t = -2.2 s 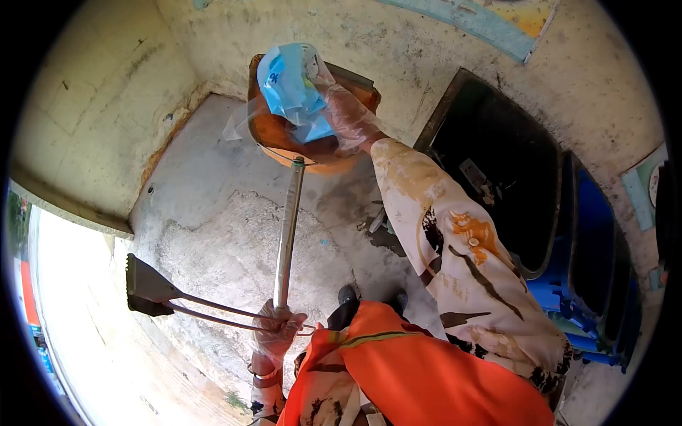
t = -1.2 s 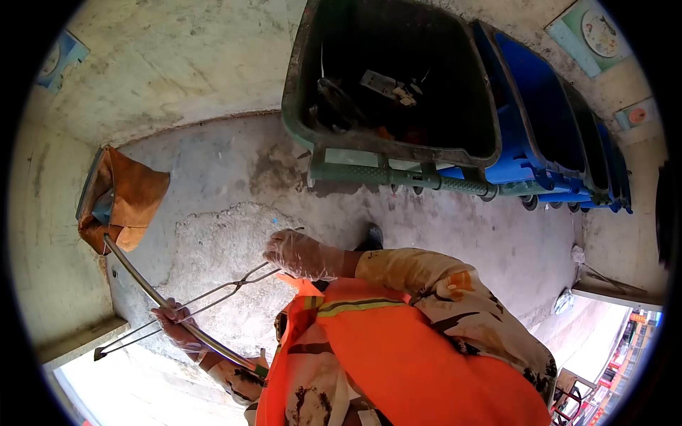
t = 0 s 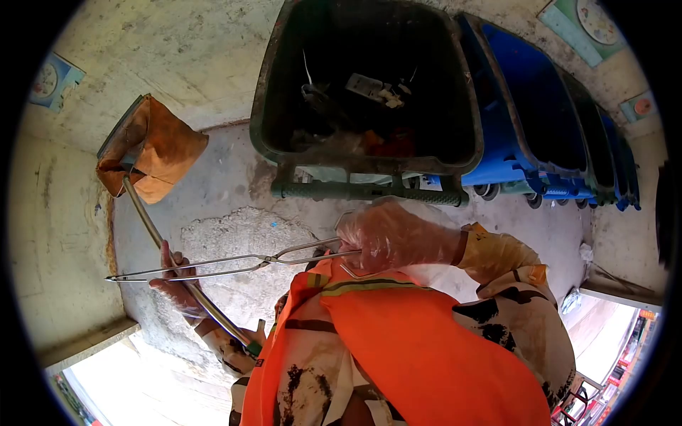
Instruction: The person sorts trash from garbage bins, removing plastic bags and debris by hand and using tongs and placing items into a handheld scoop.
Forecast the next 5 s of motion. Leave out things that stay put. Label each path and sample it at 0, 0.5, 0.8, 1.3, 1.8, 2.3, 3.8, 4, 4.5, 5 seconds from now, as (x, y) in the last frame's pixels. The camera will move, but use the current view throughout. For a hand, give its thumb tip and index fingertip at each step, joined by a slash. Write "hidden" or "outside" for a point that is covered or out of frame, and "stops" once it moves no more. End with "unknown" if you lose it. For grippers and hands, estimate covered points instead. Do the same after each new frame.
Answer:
orange long-handled scoop: (147, 154) (160, 169) (185, 185) (209, 181) (204, 173) (201, 180) (200, 194) (201, 194) (194, 188) (187, 181)
long metal tongs: (234, 266) (421, 88) (462, 107) (438, 109) (467, 75) (471, 122) (490, 73) (492, 133) (492, 106) (486, 85)
blue plastic package: (128, 160) (154, 164) (176, 182) (199, 178) (195, 167) (192, 177) (185, 192) (187, 192) (183, 186) (180, 181)
clear plastic bag: (328, 143) (328, 143) (328, 143) (319, 124) (330, 35) (343, 77) (323, 26) (334, 68) (334, 68) (345, 68)
left hand: (152, 275)/(165, 245) (195, 260)/(176, 243) (209, 264)/(198, 249) (219, 256)/(211, 242) (216, 248)/(210, 233) (211, 256)/(205, 242) (210, 264)/(204, 251) (209, 264)/(204, 252) unknown
right hand: (356, 257)/(366, 249) (502, 179)/(505, 188) (536, 127)/(538, 113) (505, 120)/(511, 121) (564, 161)/(559, 151) (555, 157)/(559, 122) (584, 189)/(598, 177) (584, 195)/(597, 173) (584, 160)/(598, 130) (575, 145)/(588, 137)

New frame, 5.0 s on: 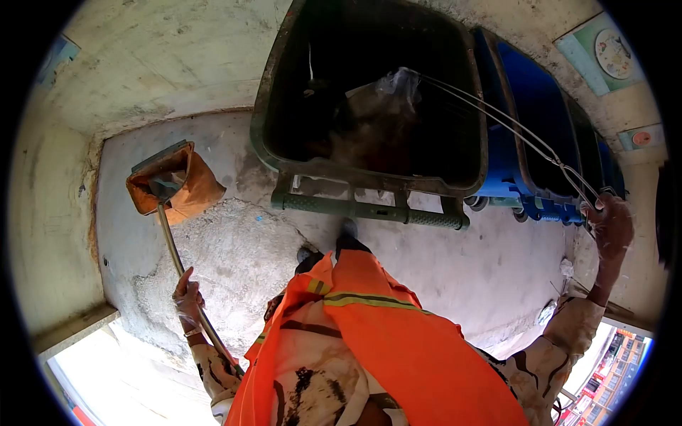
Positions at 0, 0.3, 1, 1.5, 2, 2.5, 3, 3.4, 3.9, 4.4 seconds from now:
orange long-handled scoop: (173, 186) (161, 176) (156, 171) (172, 177) (179, 170) (162, 172) (155, 170) (169, 181) (178, 180) (196, 185)
long metal tongs: (511, 126) (540, 103) (447, 58) (478, 75) (472, 53) (276, 78) (202, 133) (161, 162) (254, 92) (513, 125)
blue plastic package: (165, 185) (157, 170) (152, 168) (167, 174) (174, 167) (157, 171) hidden hidden hidden hidden
clear plastic bag: (378, 112) (397, 29) (201, 90) (303, 27) (232, 44) (105, 117) (139, 137) (155, 166) (183, 152) (201, 148)
left hand: (195, 284)/(189, 269) (194, 283)/(188, 264) (199, 303)/(194, 285) (202, 297)/(200, 279) (204, 298)/(203, 281) (203, 299)/(202, 284) (200, 299)/(201, 283) (208, 304)/(209, 290) (209, 303)/(210, 290) (209, 299)/(212, 285)
right hand: (586, 211)/(601, 206) (602, 229)/(615, 221) (588, 192)/(596, 181) (564, 203)/(566, 195) (571, 190)/(577, 180) (491, 169)/(492, 143) (277, 81)/(264, 70) (185, 113)/(183, 107) outside (625, 190)/(636, 154)

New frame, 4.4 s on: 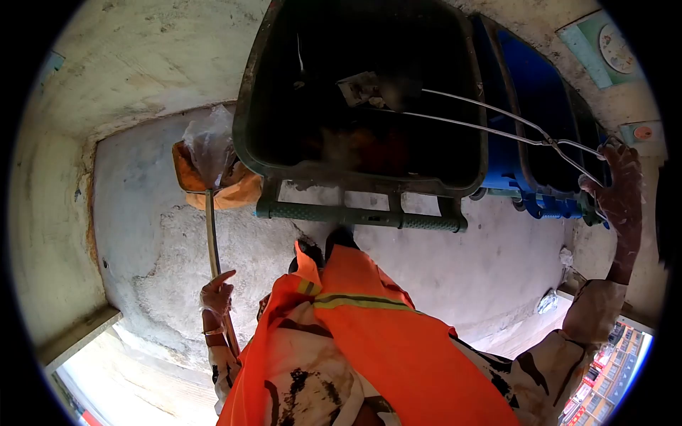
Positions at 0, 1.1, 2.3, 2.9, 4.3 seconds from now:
orange long-handled scoop: (213, 179) (208, 179) (180, 179) (187, 189) (226, 198)
long metal tongs: (501, 121) (488, 103) (312, 93) (211, 173) (471, 116)
clear plastic bag: (211, 144) (204, 148) (183, 171) hidden hidden
small white plastic bag: hidden (379, 75) (148, 143) (167, 184) (230, 194)
left hand: (231, 286)/(233, 273) (233, 286)/(233, 272) (228, 298)/(229, 285) (241, 320)/(244, 309) (251, 292)/(226, 271)
right hand: (598, 175)/(607, 145) (546, 145)/(565, 148) (492, 151)/(502, 143) (264, 151)/(261, 140) (508, 132)/(518, 105)

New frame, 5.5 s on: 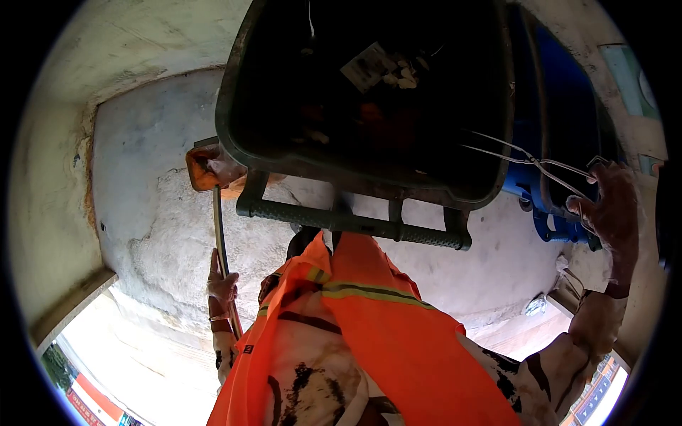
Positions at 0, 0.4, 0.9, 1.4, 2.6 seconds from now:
orange long-handled scoop: (215, 174) (212, 181) (209, 194) (211, 186) (211, 200)
long metal tongs: (511, 153) (490, 117) (488, 98) (459, 161) (471, 122)
small white plastic bag: (225, 168) (217, 165) (206, 181) (209, 175) (203, 187)
flat white printed wrapper: (365, 67) (364, 89) (369, 112) stops
left hand: (236, 275)/(214, 250) (234, 282)/(211, 258) (231, 285)/(209, 265) (231, 282)/(209, 260) (230, 289)/(208, 270)
right hand: (572, 200)/(593, 175) (538, 141)/(547, 131) (555, 138)/(552, 128) (513, 168)/(508, 156) (517, 147)/(517, 144)

